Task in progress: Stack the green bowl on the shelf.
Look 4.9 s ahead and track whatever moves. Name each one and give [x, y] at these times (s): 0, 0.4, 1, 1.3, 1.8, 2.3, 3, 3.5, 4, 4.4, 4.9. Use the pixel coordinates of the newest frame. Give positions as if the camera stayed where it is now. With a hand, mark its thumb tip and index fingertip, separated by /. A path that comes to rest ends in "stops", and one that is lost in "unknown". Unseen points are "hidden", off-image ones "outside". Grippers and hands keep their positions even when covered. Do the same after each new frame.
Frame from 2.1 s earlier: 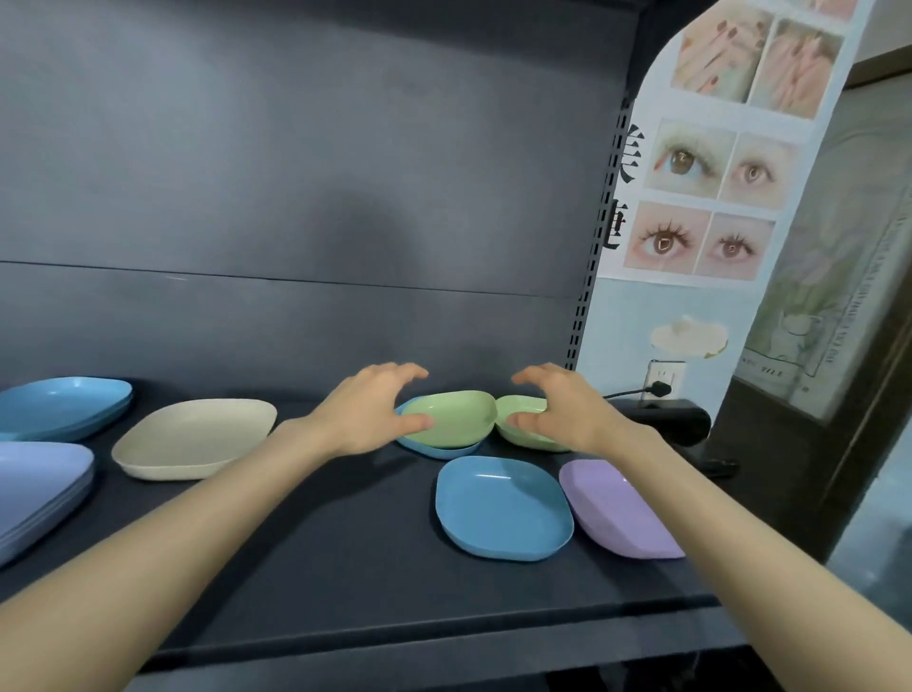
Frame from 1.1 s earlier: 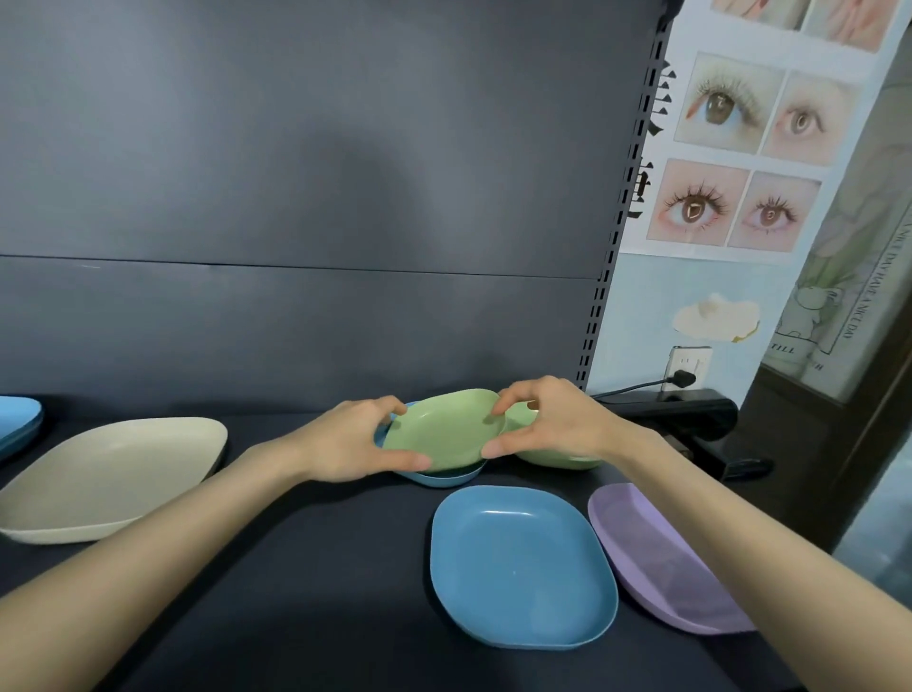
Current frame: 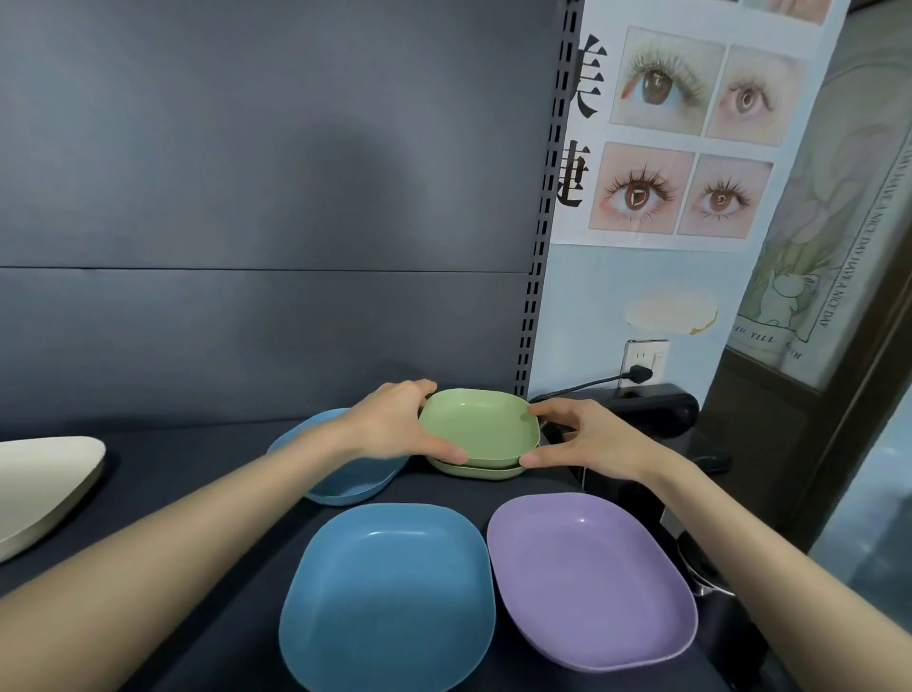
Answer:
green bowl: [479, 427] [480, 433] [433, 339] [272, 314] outside hidden outside outside outside outside outside
green bowl: [480, 469] [485, 471] [440, 386] [250, 376] hidden hidden hidden hidden hidden outside outside
left hand: [469, 455]/[437, 386] [467, 475]/[433, 408] [402, 388]/[384, 336] [213, 374]/[219, 288] unknown
right hand: [518, 460]/[514, 409] [520, 477]/[512, 411] [477, 395]/[483, 323] [317, 386]/[348, 294] outside unknown

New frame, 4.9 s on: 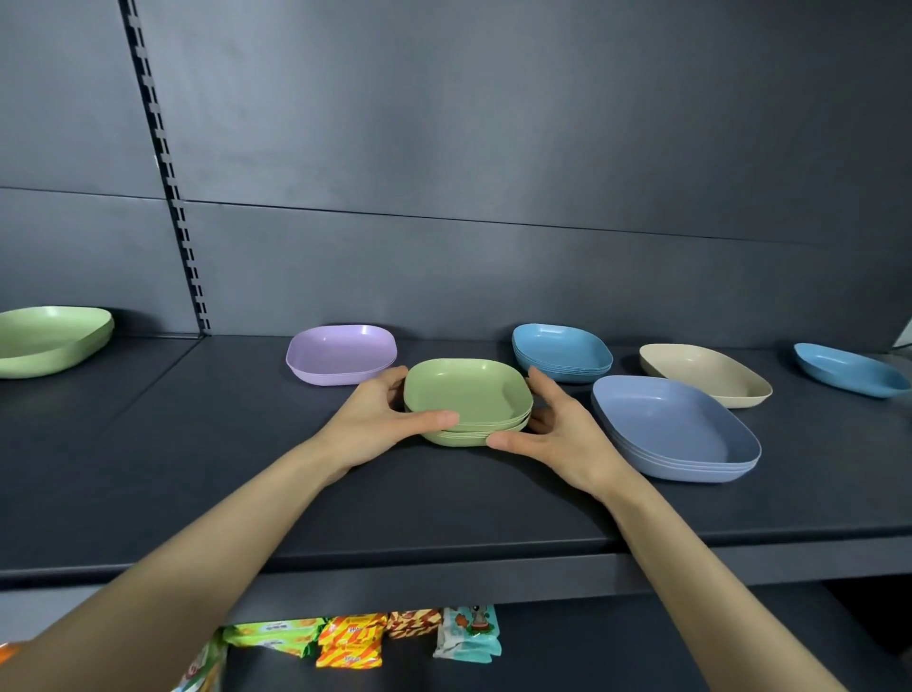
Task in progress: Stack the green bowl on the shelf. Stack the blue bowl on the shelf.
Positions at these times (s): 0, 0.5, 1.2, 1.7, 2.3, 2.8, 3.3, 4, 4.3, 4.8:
blue bowl: [851, 370] [851, 370] [851, 370] [851, 370] [851, 370] [851, 370] [851, 370] outside outside outside
left hand: [454, 420]/[439, 395] [460, 429]/[442, 383] [452, 371]/[440, 340] [671, 310]/[665, 224] outside outside/[911, 309] [870, 383]/[797, 339] outside outside outside
right hand: [488, 445]/[505, 376] [488, 442]/[496, 377] [516, 411]/[530, 362] [767, 321]/[777, 247] outside outside outside/[898, 343] outside outside outside

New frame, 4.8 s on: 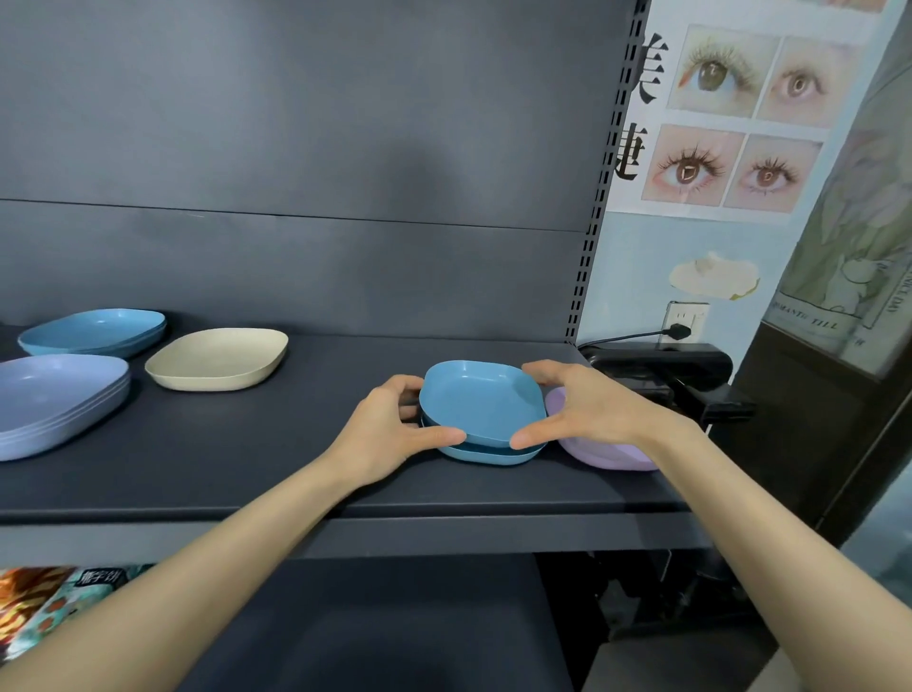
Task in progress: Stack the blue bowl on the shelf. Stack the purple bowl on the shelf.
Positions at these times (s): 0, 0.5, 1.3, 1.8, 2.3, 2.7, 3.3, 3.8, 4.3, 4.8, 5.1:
blue bowl: [482, 402] [457, 412] [396, 405] [387, 390] [182, 310] [51, 284] [68, 299] [88, 320] [92, 326] stops
blue bowl: [487, 454] [461, 458] [395, 444] hidden hidden hidden hidden hidden hidden hidden hidden
left hand: [462, 434]/[437, 384] [433, 450]/[416, 394] [364, 453]/[354, 390] [355, 432]/[339, 373] [121, 343]/[100, 283] outside outside/[36, 287] [23, 335]/[49, 311] [19, 346]/[56, 326] [14, 290]/[46, 255] [47, 252]/[77, 196]
right hand: [510, 440]/[503, 379] [482, 453]/[478, 397] [403, 438]/[452, 359] [402, 416]/[437, 356] [190, 335]/[246, 281] [48, 311]/[97, 263] [35, 314]/[117, 286] [63, 336]/[100, 310] [47, 342]/[113, 322] [99, 287]/[145, 263] [165, 258]/[206, 219]

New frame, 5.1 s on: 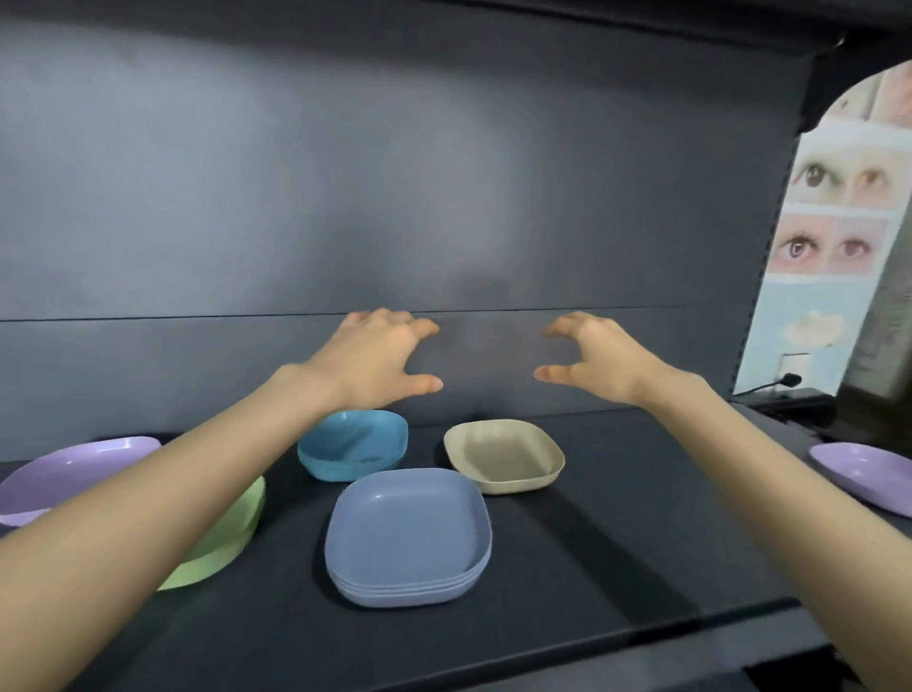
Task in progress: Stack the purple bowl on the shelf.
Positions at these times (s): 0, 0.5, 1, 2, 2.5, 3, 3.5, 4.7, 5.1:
purple bowl: [869, 475] [869, 475] [869, 475] [834, 452] [737, 469] [362, 631] [59, 487] [104, 466] [105, 472]
purple bowl: [68, 475] [68, 475] [68, 475] [68, 475] [68, 475] [68, 475] [68, 475] [68, 475] [92, 512]
left hand: [446, 375]/[438, 317] [775, 453]/[745, 368] outside/[864, 415] outside/[847, 432] [832, 542]/[796, 477] outside outside [10, 514]/[17, 462] outside/[31, 473]
right hand: [533, 369]/[539, 328] [863, 448]/[838, 383] outside outside/[887, 410] [847, 489]/[853, 435] [478, 666]/[452, 577] [133, 525]/[137, 455] [76, 492]/[133, 450] [76, 501]/[128, 457]

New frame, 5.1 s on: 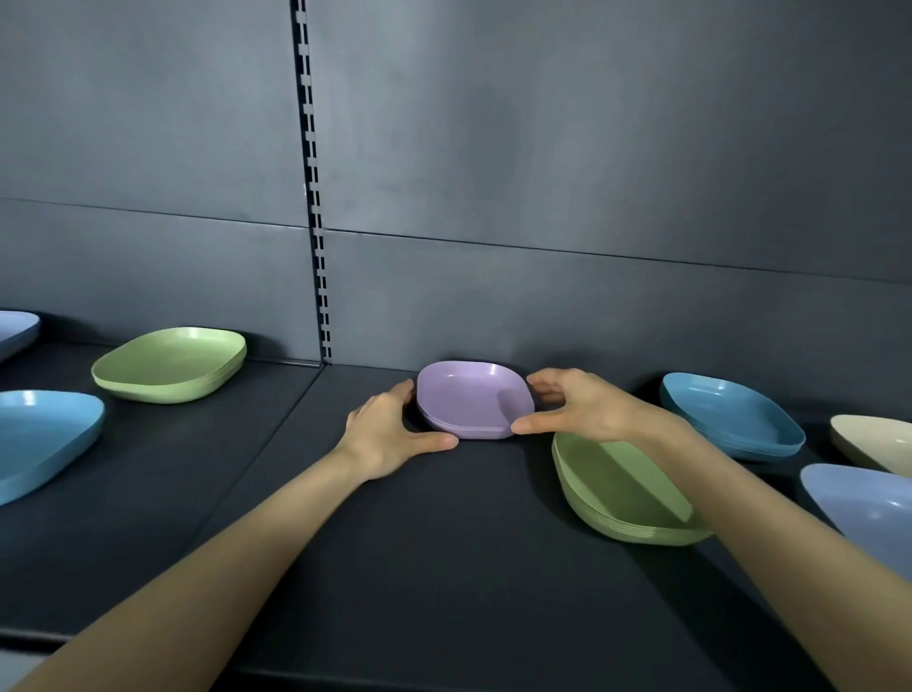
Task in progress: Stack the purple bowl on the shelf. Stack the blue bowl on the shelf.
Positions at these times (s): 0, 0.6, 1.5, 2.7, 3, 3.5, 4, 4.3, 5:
purple bowl: [475, 397] [458, 362] [22, 342] outside outside outside outside outside outside
purple bowl: [477, 434] [464, 399] hidden hidden hidden hidden hidden hidden hidden
left hand: [460, 441]/[435, 388] [436, 410]/[412, 362] outside outside outside outside outside outside outside
right hand: [507, 428]/[513, 390] [501, 394]/[506, 353] outside outside outside outside outside outside outside

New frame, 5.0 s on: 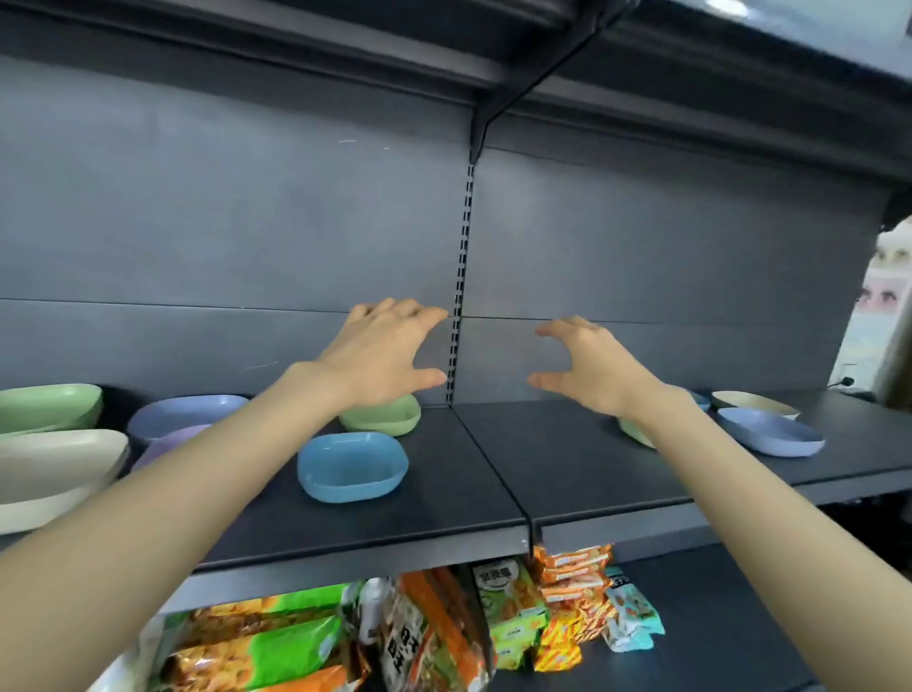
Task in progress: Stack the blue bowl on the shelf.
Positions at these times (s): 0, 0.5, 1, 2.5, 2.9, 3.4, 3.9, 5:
blue bowl: [698, 399] [698, 399] [698, 399] [671, 379] [687, 337] [638, 373] [508, 400] [363, 444]
stack of blue bowls: hidden hidden hidden [689, 396] [703, 356] [649, 402] [521, 435] [365, 475]
left hand: [452, 365]/[451, 299] [687, 380]/[673, 313] [713, 387]/[695, 343] [680, 396]/[657, 376] [711, 355]/[667, 338] [663, 400]/[604, 371] [528, 433]/[472, 399] [352, 478]/[329, 442]
right hand: [527, 375]/[534, 323] [757, 391]/[755, 339] [768, 400]/[768, 364] [711, 382]/[678, 359] [728, 344]/[690, 312] [658, 384]/[643, 349] [530, 418]/[521, 378] [386, 463]/[392, 419]

